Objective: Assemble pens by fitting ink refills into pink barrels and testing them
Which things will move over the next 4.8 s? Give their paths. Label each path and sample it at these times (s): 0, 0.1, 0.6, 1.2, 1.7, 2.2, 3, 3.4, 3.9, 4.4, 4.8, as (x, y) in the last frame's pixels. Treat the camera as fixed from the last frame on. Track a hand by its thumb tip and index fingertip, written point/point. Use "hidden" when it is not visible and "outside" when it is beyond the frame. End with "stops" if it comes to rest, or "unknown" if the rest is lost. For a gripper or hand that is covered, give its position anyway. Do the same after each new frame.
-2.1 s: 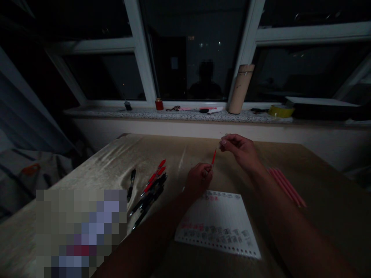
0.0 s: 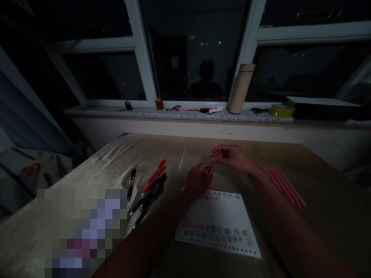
red retractable pen: (211, 164) (212, 164) (212, 164) (212, 164) (212, 164) (212, 163) (211, 164) (212, 164) (211, 165) (209, 163) (189, 154)
left hand: (212, 172)/(212, 169) (212, 172)/(212, 169) (212, 172)/(212, 169) (212, 172)/(212, 169) (212, 172)/(212, 169) (212, 172)/(212, 169) (213, 172)/(212, 169) (212, 172)/(213, 170) (213, 172)/(213, 170) (212, 170)/(211, 171) (190, 159)/(192, 158)
right hand: (213, 161)/(213, 157) (214, 160)/(211, 153) (213, 158)/(211, 150) (213, 159)/(212, 152) (213, 159)/(212, 152) (213, 158)/(212, 152) (212, 160)/(215, 157) (212, 159)/(214, 157) (213, 160)/(212, 158) (210, 159)/(211, 157) (206, 163)/(206, 166)

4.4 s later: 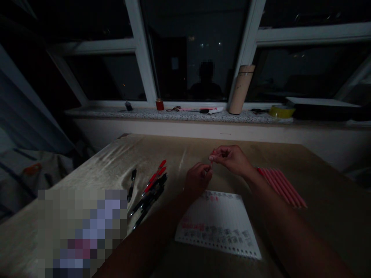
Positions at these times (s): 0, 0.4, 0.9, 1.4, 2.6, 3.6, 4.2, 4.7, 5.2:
red retractable pen: (209, 164) (189, 155) (187, 155) (202, 160) (205, 162) (199, 158) (205, 158) stops
red pen grip sleeve: hidden (200, 175) hidden hidden hidden hidden (212, 143) (211, 145) (209, 150)
left hand: (212, 171)/(212, 171) (191, 159)/(192, 159) (187, 162)/(190, 161) (201, 168)/(203, 167) (205, 170)/(206, 170) (200, 167)/(202, 166) (203, 169)/(205, 169) stops
right hand: (210, 159)/(211, 158) (206, 163)/(206, 166) (196, 168)/(195, 168) (204, 152)/(201, 152) (208, 151)/(207, 150) (204, 175)/(202, 177) (213, 147)/(214, 142) (212, 149)/(212, 143) (209, 153)/(210, 149)

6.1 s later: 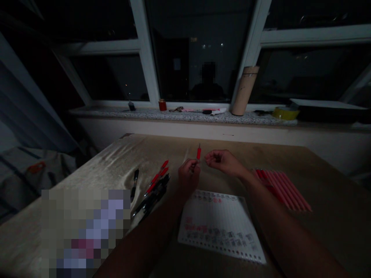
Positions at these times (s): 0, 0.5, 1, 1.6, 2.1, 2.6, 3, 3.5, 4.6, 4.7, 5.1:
red retractable pen: (197, 161) (194, 158) (203, 163) (208, 165) (209, 165) (209, 166) stops
red pen grip sleeve: (199, 154) (195, 152) (206, 157) (212, 159) (212, 160) (213, 161) (214, 161) (218, 164) stops
left hand: (197, 165)/(200, 164) (194, 164)/(196, 162) (203, 168)/(205, 169) (207, 171)/(208, 172) (208, 172)/(208, 173) (208, 172)/(209, 173) (209, 172)/(210, 173) (212, 175)/(211, 172) stops
right hand: (207, 164)/(206, 162) (200, 177)/(197, 178) (213, 156)/(213, 156) (219, 152)/(219, 151) (217, 155)/(217, 156) (218, 156)/(218, 157) (220, 156)/(220, 157) (220, 157)/(231, 165) (218, 154)/(232, 165) stops

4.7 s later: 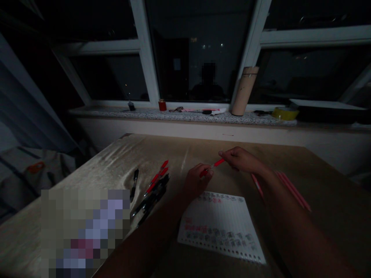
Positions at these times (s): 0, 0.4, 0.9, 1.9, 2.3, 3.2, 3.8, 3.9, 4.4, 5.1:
red retractable pen: (212, 168) (211, 168) (211, 168) (210, 168) (211, 168) (208, 158) (240, 155) (240, 155) (240, 154) (244, 171)
red pen grip sleeve: (219, 163) (218, 163) (218, 163) (216, 163) (218, 163) (211, 151) (231, 165) (231, 165) (231, 164) (235, 180)
silver pen tip cone: hidden hidden hidden hidden hidden hidden (227, 170) (226, 170) (226, 169) (230, 185)
left hand: (212, 173)/(213, 172) (212, 173)/(212, 170) (212, 173)/(212, 169) (211, 172)/(210, 171) (211, 172)/(213, 170) (202, 159)/(204, 166) (208, 167)/(206, 178) (208, 167)/(207, 178) (209, 168)/(208, 179) (216, 176)/(212, 185)
right hand: (219, 154)/(232, 164) (218, 155)/(231, 165) (217, 155)/(230, 165) (217, 155)/(229, 166) (218, 155)/(230, 166) (209, 158)/(207, 157) (253, 134)/(251, 149) (255, 133)/(252, 149) (255, 134)/(253, 149) (259, 151)/(255, 165)

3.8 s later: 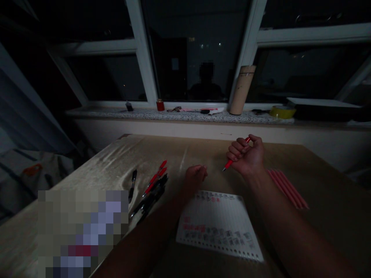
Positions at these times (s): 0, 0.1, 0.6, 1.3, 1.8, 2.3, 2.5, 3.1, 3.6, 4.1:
red retractable pen: (238, 154) (238, 154) (238, 153) (241, 170) (238, 172) (246, 184) (242, 184) (241, 187) stops
red pen grip sleeve: (229, 164) (229, 164) (229, 163) (233, 179) (230, 181) (239, 193) hidden hidden hidden hidden
silver pen tip cone: (224, 169) (224, 169) (224, 168) (228, 184) (225, 187) (233, 200) (222, 194) hidden hidden hidden
left hand: (206, 166)/(205, 177) (206, 167)/(205, 178) (207, 167)/(206, 178) (214, 175)/(210, 185) (225, 182)/(223, 190) (219, 184)/(219, 185) (219, 189)/(217, 189) (220, 192)/(216, 193) stops
right hand: (250, 133)/(248, 148) (252, 132)/(249, 148) (252, 133)/(250, 147) (256, 150)/(253, 163) (253, 153)/(248, 167) (244, 167)/(233, 186) (229, 183)/(233, 190) (225, 191)/(234, 195) stops

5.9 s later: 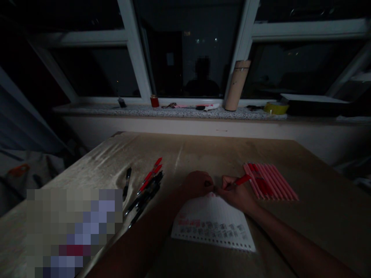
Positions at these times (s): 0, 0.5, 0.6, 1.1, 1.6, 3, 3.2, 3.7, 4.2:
red retractable pen: (235, 183) (238, 180) (237, 179) (229, 171) (229, 171) (224, 170) (218, 174) (216, 185) (250, 171)
red pen grip sleeve: hidden hidden hidden (218, 174) (218, 173) (213, 169) (208, 169) (210, 174) (244, 155)
silver pen tip cone: hidden hidden hidden (209, 176) (209, 174) hidden hidden (206, 166) (241, 149)
left hand: (215, 188)/(211, 188) (217, 185)/(212, 188) (218, 187)/(213, 187) (214, 179)/(212, 177) (213, 178)/(211, 176) (208, 168)/(204, 177) (203, 163)/(200, 173) (208, 165)/(204, 174) (210, 170)/(208, 179)
right hand: (217, 188)/(227, 192) (218, 181)/(226, 185) (218, 180)/(224, 184) (251, 160)/(235, 167) (247, 162)/(238, 167) (233, 169)/(231, 169) (224, 176)/(223, 178) (216, 185)/(215, 185) (243, 167)/(245, 169)

